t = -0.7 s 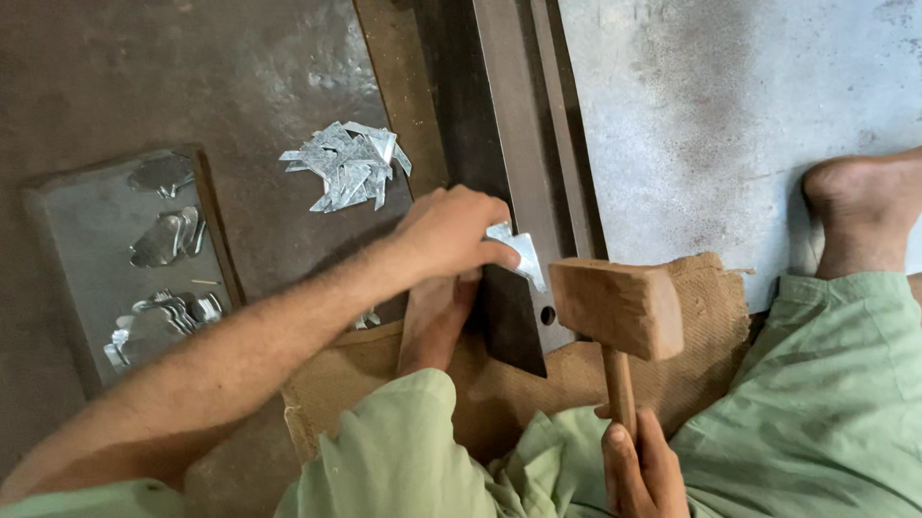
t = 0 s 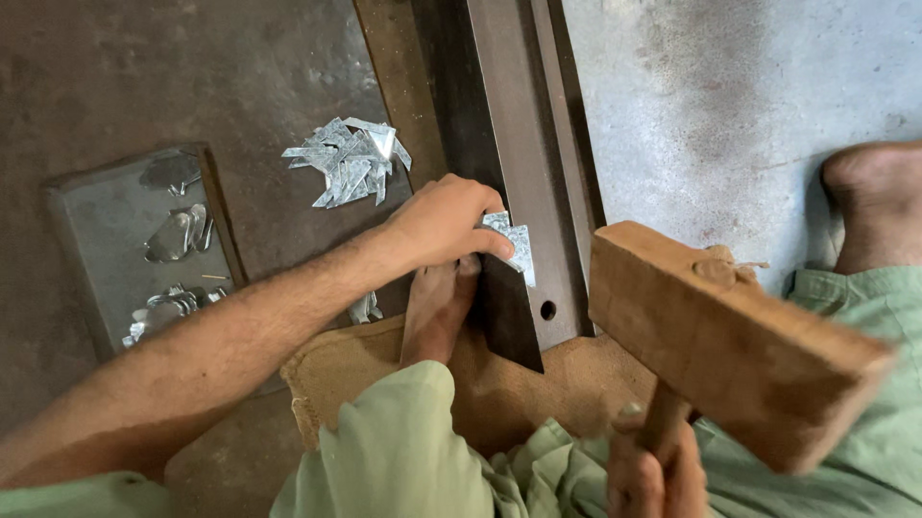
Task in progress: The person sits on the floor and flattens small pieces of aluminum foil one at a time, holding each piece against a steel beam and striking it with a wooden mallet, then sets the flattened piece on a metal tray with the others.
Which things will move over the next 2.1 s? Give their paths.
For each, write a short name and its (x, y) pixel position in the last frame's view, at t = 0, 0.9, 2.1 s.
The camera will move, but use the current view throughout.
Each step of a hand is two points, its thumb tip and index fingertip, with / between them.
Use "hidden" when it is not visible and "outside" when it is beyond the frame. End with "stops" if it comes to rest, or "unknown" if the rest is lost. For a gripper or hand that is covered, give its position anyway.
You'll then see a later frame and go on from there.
wooden mallet: (716, 353) (609, 266) (590, 257)
left hand: (509, 254)/(496, 220) (509, 253)/(493, 225) (508, 248)/(481, 201)
right hand: (641, 442)/(636, 410) (604, 390)/(591, 401) (627, 357)/(605, 399)

